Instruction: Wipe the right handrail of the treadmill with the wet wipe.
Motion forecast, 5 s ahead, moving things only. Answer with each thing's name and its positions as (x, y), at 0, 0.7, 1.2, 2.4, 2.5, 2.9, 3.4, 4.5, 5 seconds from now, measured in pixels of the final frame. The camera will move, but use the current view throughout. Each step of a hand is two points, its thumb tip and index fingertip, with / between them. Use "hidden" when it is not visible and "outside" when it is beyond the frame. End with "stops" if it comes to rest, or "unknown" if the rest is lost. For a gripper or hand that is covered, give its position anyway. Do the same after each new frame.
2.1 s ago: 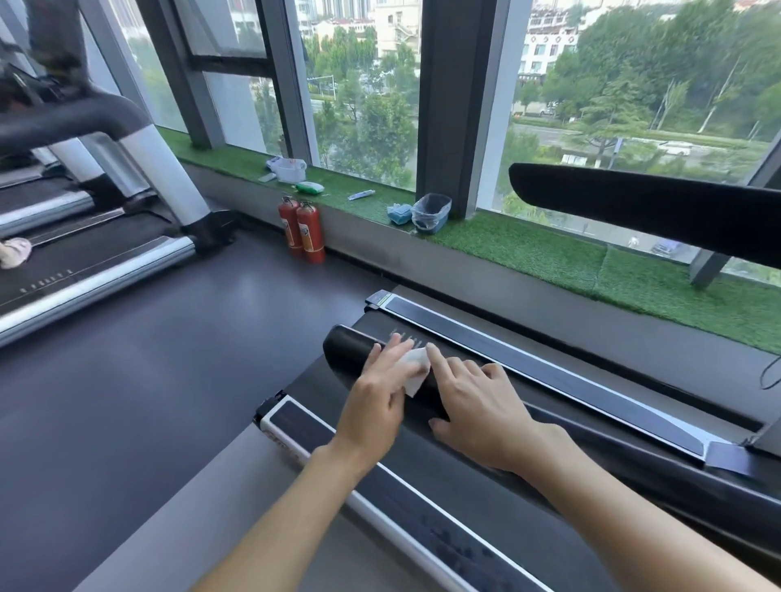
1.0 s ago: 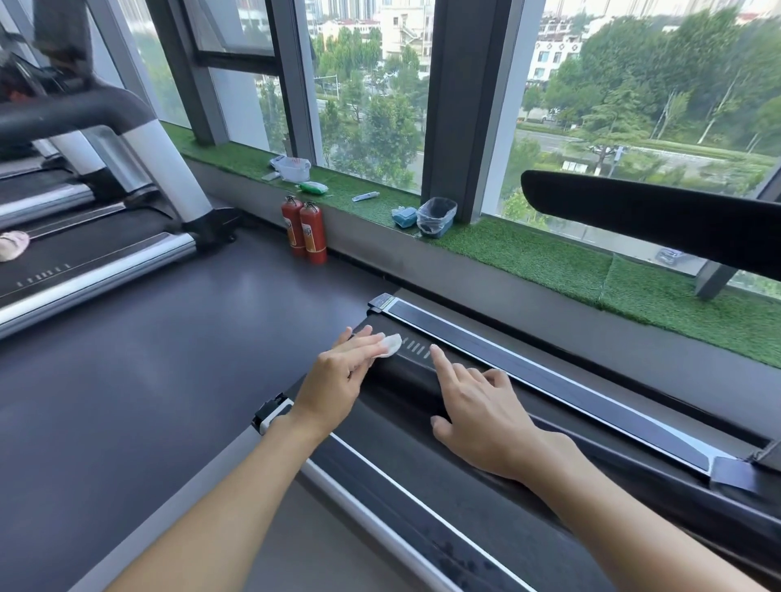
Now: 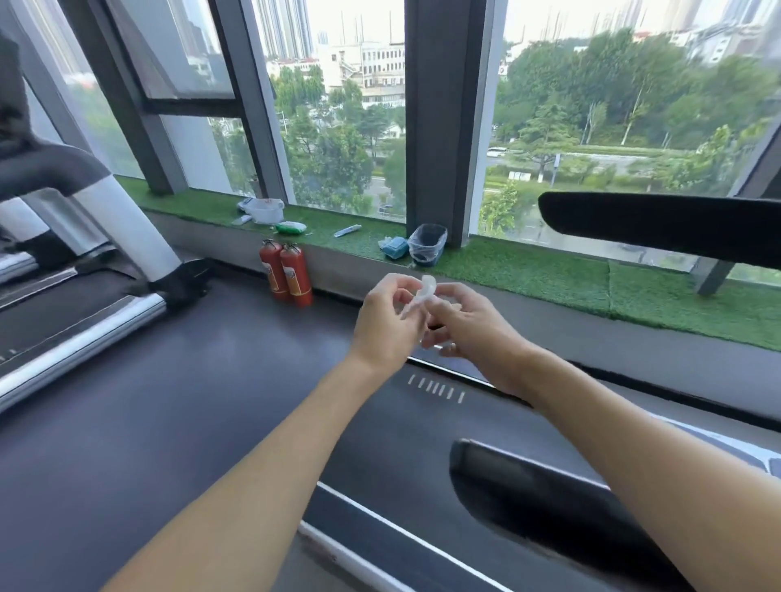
white wet wipe: (421, 297) (479, 218) (633, 143) outside outside outside outside outside outside
left hand: (436, 282)/(426, 293) (485, 205)/(483, 213) (660, 117)/(632, 151) outside outside outside outside outside outside
right hand: (424, 297)/(419, 297) (488, 214)/(483, 206) (659, 141)/(650, 135) outside outside outside outside outside outside

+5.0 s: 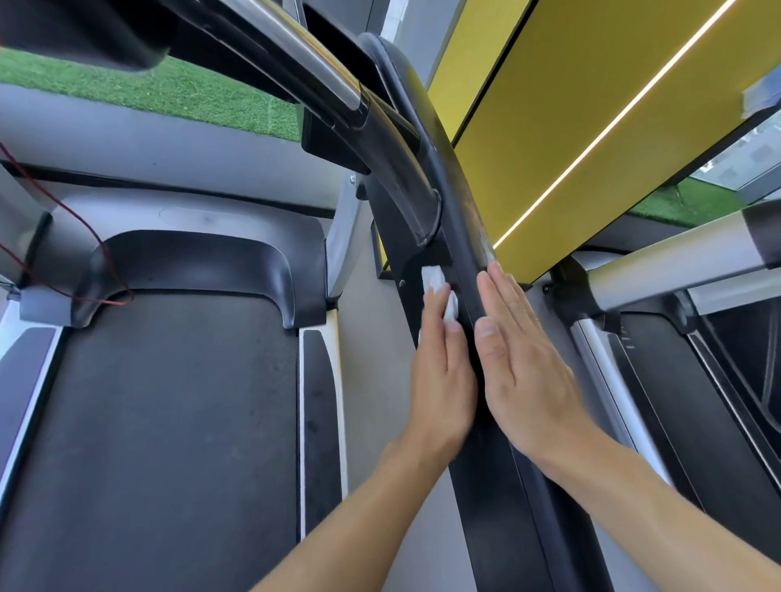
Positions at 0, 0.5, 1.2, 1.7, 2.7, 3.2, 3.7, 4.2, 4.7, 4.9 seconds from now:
white wet wipe: (437, 288) (447, 270) (414, 298) (425, 337) (458, 320) (435, 305) (434, 383) (453, 342) (471, 426) (444, 387)
left hand: (458, 320)/(461, 289) (467, 314)/(452, 268) (435, 319)/(417, 292) (450, 354)/(441, 325) (487, 351)/(469, 308) (457, 327)/(435, 295) (469, 417)/(439, 374) (491, 364)/(483, 331) (504, 478)/(476, 416) (486, 415)/(463, 370)
right hand: (488, 321)/(482, 267) (489, 318)/(485, 265) (485, 321)/(483, 264) (501, 326)/(493, 280) (504, 428)/(514, 343) (507, 446)/(510, 357) (494, 439)/(514, 356) (539, 524)/(535, 416) (538, 525)/(536, 411) (531, 519)/(534, 410)

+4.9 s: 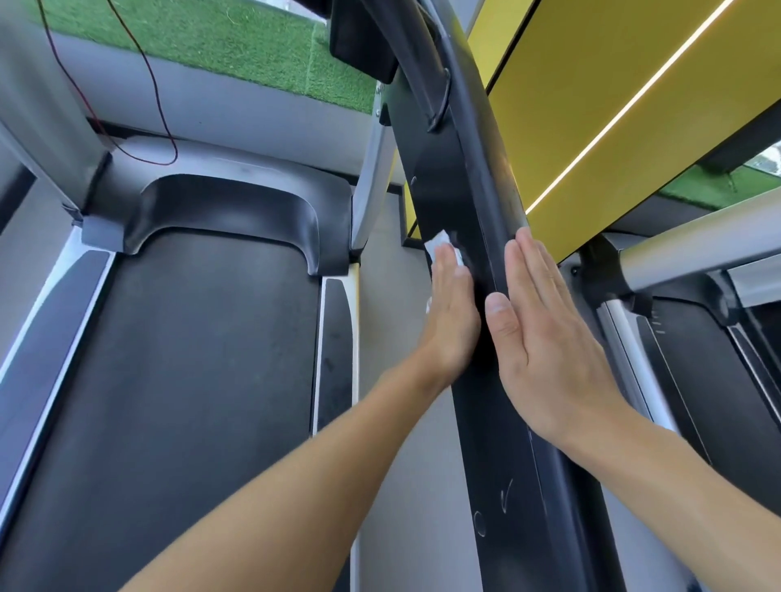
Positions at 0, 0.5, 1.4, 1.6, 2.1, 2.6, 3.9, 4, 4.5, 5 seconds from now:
white wet wipe: (441, 248) (435, 279) (457, 305) (451, 314) (475, 276) (484, 338) (504, 397) (498, 392) (468, 416) (508, 409)
left hand: (474, 257)/(462, 246) (458, 294)/(452, 281) (488, 328)/(474, 299) (489, 337)/(473, 307) (500, 314)/(474, 266) (529, 402)/(499, 333) (554, 476)/(536, 393) (535, 462)/(502, 385) (514, 471)/(480, 397) (536, 456)/(512, 388)
right hand: (497, 295)/(514, 232) (498, 295)/(515, 232) (509, 344)/(526, 269) (504, 344)/(525, 269) (524, 384)/(540, 298) (525, 408)/(540, 319) (550, 524)/(573, 415) (553, 520)/(575, 415) (544, 512)/(569, 403) outside/(581, 437)

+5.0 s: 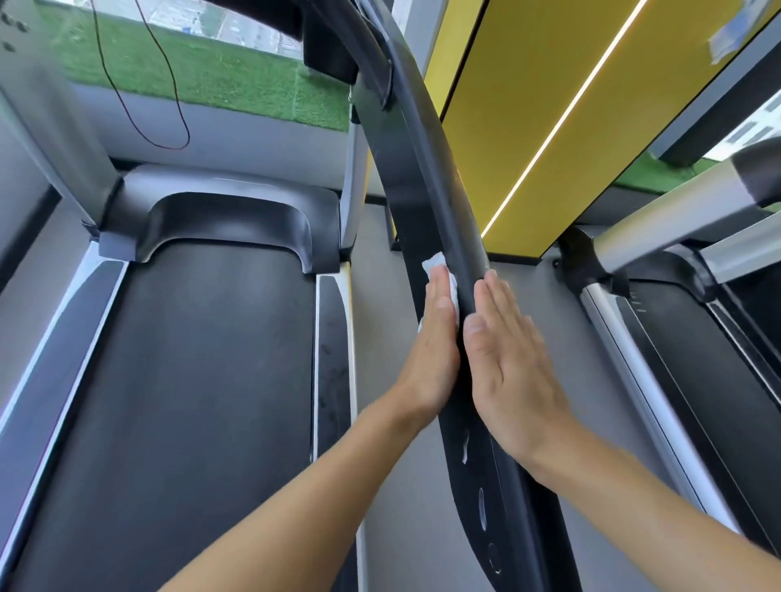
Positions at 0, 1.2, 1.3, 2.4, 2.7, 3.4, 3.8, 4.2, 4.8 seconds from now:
white wet wipe: (437, 269) (434, 380) (437, 350) (428, 355) (433, 381) (457, 395) (449, 435) (453, 512) (464, 437)
left hand: (454, 289)/(443, 261) (463, 404)/(448, 363) (464, 370)/(456, 338) (458, 371)/(447, 342) (466, 401)/(451, 368) (478, 425)/(475, 373) (481, 478)/(458, 419) (489, 575)/(462, 495) (496, 500)/(474, 431)
right hand: (478, 322)/(481, 268) (462, 336)/(484, 285) (483, 356)/(492, 309) (488, 454)/(505, 373) (493, 457)/(504, 370) (521, 497)/(524, 409) (507, 517)/(520, 421) (514, 520)/(522, 429) (515, 506)/(522, 429)

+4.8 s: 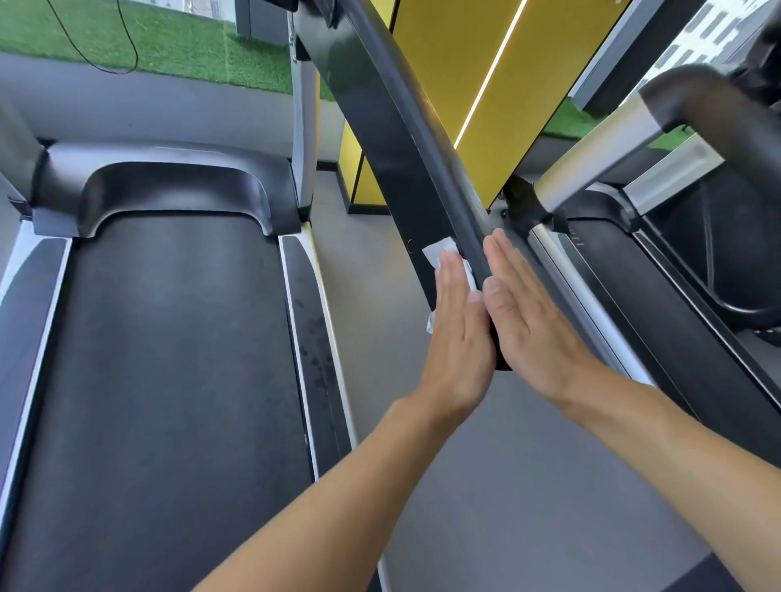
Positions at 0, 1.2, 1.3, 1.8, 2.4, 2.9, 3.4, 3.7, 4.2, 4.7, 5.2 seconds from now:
white wet wipe: (443, 256) (481, 314) (482, 310) (451, 335) (449, 288) (478, 365) (458, 321) (462, 327) (458, 366) (444, 358) (347, 437)
left hand: (474, 293)/(451, 256) (511, 360)/(487, 304) (510, 359)/(486, 302) (450, 355)/(460, 327) (448, 296)/(454, 288) (473, 342)/(486, 352) (452, 301)/(450, 293) (459, 321)/(474, 312) (451, 360)/(444, 389) (438, 347)/(446, 354) (382, 368)/(371, 377)
right hand: (489, 275)/(488, 237) (503, 271)/(483, 234) (503, 272)/(483, 234) (501, 277)/(484, 236) (497, 276)/(484, 234) (492, 282)/(486, 236) (493, 284)/(492, 235) (495, 282)/(489, 233) (493, 284)/(487, 235) (492, 284)/(488, 235) (442, 356)/(426, 271)

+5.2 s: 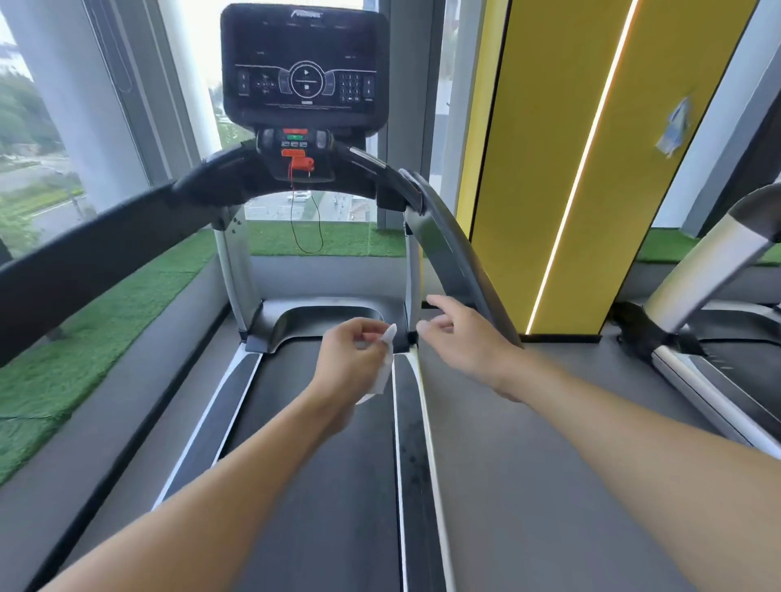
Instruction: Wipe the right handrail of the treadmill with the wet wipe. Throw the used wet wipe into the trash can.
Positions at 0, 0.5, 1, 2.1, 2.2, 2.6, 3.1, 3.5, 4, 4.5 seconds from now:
white wet wipe: (382, 359) (216, 396) outside hidden hidden hidden hidden hidden hidden hidden
left hand: (396, 326)/(394, 334) (244, 352)/(234, 320) outside unknown
right hand: (421, 322)/(424, 298) (216, 319)/(261, 327) outside unknown

